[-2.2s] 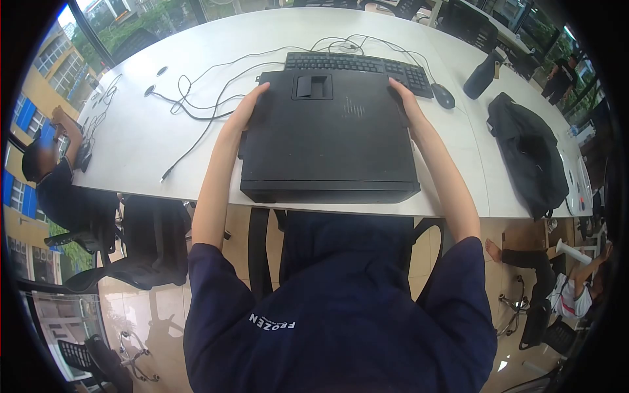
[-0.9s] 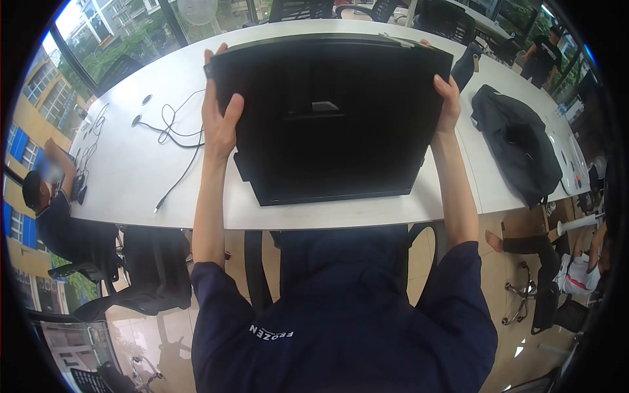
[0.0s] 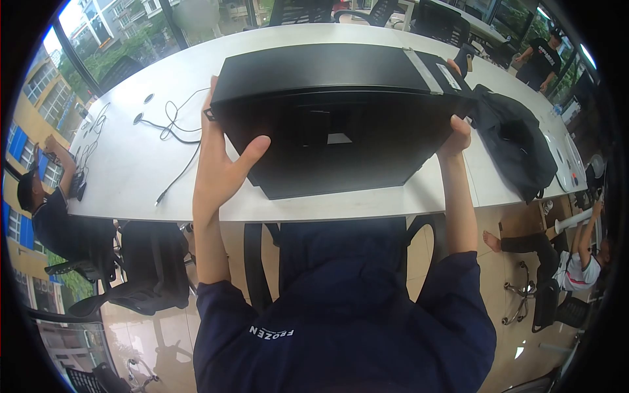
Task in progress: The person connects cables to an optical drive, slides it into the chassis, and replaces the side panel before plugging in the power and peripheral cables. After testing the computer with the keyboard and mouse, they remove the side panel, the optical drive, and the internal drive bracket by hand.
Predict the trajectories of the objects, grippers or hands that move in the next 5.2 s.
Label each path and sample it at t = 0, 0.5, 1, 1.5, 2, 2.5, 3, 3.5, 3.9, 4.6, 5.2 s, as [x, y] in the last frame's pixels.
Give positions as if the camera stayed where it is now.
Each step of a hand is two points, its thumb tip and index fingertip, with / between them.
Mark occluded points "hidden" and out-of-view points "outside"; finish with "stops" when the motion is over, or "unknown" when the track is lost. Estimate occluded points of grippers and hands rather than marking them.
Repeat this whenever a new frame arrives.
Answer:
black desktop computer case: [336, 118] [350, 114] [322, 99] [303, 105] [299, 113] [280, 124] [284, 128] [309, 117] [306, 120] [292, 124] [276, 129]
thick black power cable: [175, 136] [175, 136] [175, 136] [181, 141] [183, 153] [188, 164] stops
left hand: [270, 142]/[218, 83] [267, 103]/[248, 89] [287, 89]/[251, 51] [230, 137]/[225, 133] [248, 153]/[250, 147] [254, 164]/[255, 162] [258, 164]/[259, 162] [256, 162]/[256, 161] [257, 159]/[259, 159] [263, 159]/[262, 158] [263, 156]/[264, 155]
right hand: [459, 115]/[447, 63] [441, 103]/[449, 60] [444, 84]/[444, 47] [341, 55]/[331, 10] [278, 104]/[250, 42] [287, 120]/[246, 54] [281, 112]/[248, 51] [306, 88]/[296, 28] [306, 95]/[284, 35] unknown

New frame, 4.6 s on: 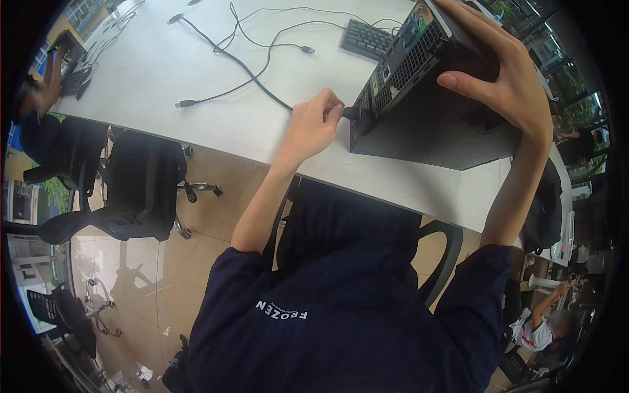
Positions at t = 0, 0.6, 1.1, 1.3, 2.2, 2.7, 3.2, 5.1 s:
black desktop computer case: [434, 99] [435, 100] [440, 101] [446, 104] [445, 97] [441, 98] [442, 100] [437, 99]
thick black power cable: [258, 82] [263, 81] [270, 82] [274, 78] [264, 73] stops
thin black USB cable: [238, 21] [238, 21] [238, 21] [238, 21] [267, 8] [260, 15] [258, 17] [254, 29]
left hand: [339, 108]/[336, 106] [342, 106]/[340, 105] [344, 103]/[341, 103] [345, 100]/[341, 100] [335, 70]/[334, 80] [366, 72]/[365, 73] [367, 74]/[364, 75] [373, 83]/[373, 79]

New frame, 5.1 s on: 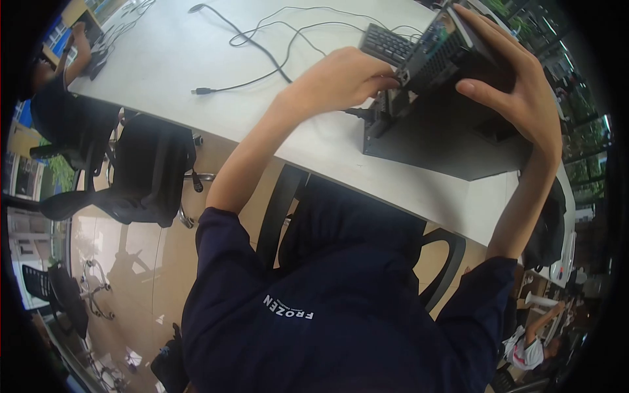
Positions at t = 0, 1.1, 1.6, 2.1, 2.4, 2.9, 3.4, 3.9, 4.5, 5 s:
black desktop computer case: [450, 106] [464, 105] [464, 106] [462, 106] [461, 106] [460, 108] [459, 108] [456, 106] [456, 106] [464, 103]
black USB keyboard cable: [288, 54] [343, 57] [352, 34] [300, 48] [308, 52] [313, 57] [312, 54] [311, 54] [315, 53] [329, 37]
left hand: [389, 86]/[389, 82] [355, 103]/[362, 93] [390, 73]/[394, 62] [387, 91]/[382, 79] [387, 91]/[384, 84] [374, 92]/[375, 87] [377, 83]/[382, 79] [378, 83]/[385, 77] [384, 84]/[392, 76] [369, 67]/[362, 60]
right hand: [481, 83]/[489, 27] [446, 93]/[472, 13] [458, 89]/[464, 14] [461, 88]/[464, 13] [459, 90]/[471, 20] [457, 88]/[469, 17] [459, 89]/[471, 19] [466, 82]/[480, 26] [459, 91]/[471, 16] [460, 95]/[473, 19]

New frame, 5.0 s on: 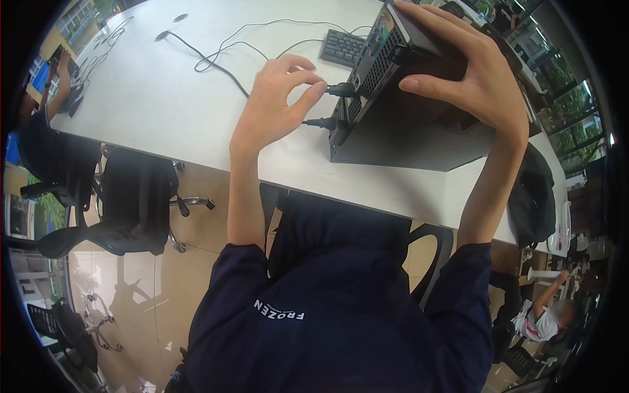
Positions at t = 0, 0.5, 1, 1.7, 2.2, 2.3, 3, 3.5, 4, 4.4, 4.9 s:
black desktop computer case: [415, 98] [418, 99] [429, 104] [434, 106] [440, 112] [440, 115] [419, 105] [440, 107] [443, 104] [439, 99] [420, 91]
black USB keyboard cable: [286, 51] [271, 66] [291, 60] stops
left hand: [319, 78]/[313, 72] [330, 85]/[324, 91] [386, 125]/[363, 59] [382, 113]/[369, 62] [375, 112]/[362, 65] [381, 122]/[366, 64] [402, 157]/[395, 108] [406, 169]/[399, 115] [384, 142]/[367, 68] [412, 183]/[404, 113] [410, 183]/[412, 126]
right hand: [407, 92]/[416, 9] [405, 88]/[412, 11] [406, 87]/[413, 11] [407, 84]/[416, 9] [409, 84]/[417, 7] [411, 83]/[418, 8] [546, 122]/[528, 97] [538, 138]/[518, 116] [525, 158]/[505, 119] [507, 144]/[503, 112] [475, 152]/[458, 100]

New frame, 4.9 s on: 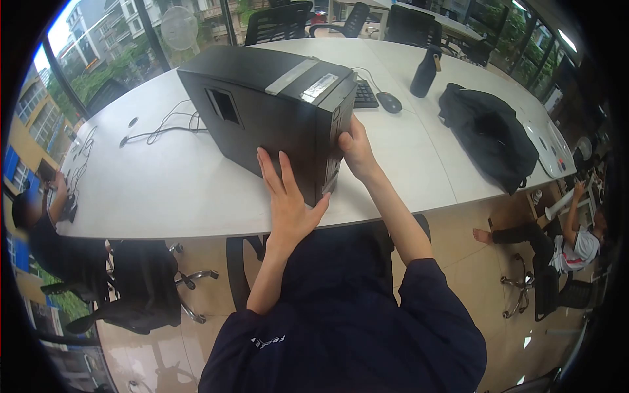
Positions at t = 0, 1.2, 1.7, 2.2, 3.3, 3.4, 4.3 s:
black desktop computer case: [275, 118] [193, 125] [195, 129] [194, 124] [181, 136] [181, 136] [185, 114]
left hand: [323, 193]/[277, 150] [229, 173]/[168, 179] [235, 172]/[171, 182] [218, 144]/[136, 153] [187, 160]/[114, 171] [188, 158]/[116, 173] [194, 121]/[133, 131]
right hand: [337, 138]/[325, 101] [207, 183]/[223, 123] [291, 119]/[289, 99] [283, 115]/[277, 101] [221, 144]/[232, 136] [222, 142]/[232, 138] [222, 161]/[231, 141]

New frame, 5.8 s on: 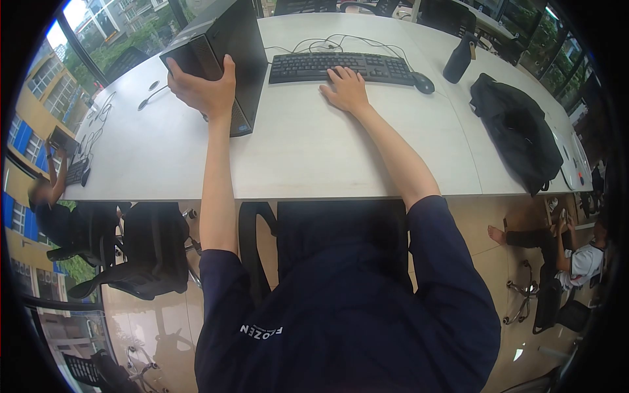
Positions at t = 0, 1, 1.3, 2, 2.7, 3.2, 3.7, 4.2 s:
left hand: [229, 57]/[169, 60] [230, 57]/[170, 59] [229, 57]/[169, 60] [231, 57]/[169, 61] [230, 57]/[170, 60] [259, 69]/[226, 56] [304, 84]/[299, 63] [305, 76]/[290, 64]
right hand: [322, 89]/[330, 70] [331, 87]/[330, 70] [334, 86]/[331, 70] [320, 81]/[318, 68] [313, 80]/[316, 68] [315, 81]/[316, 68] [322, 80]/[318, 66] [329, 78]/[332, 63]

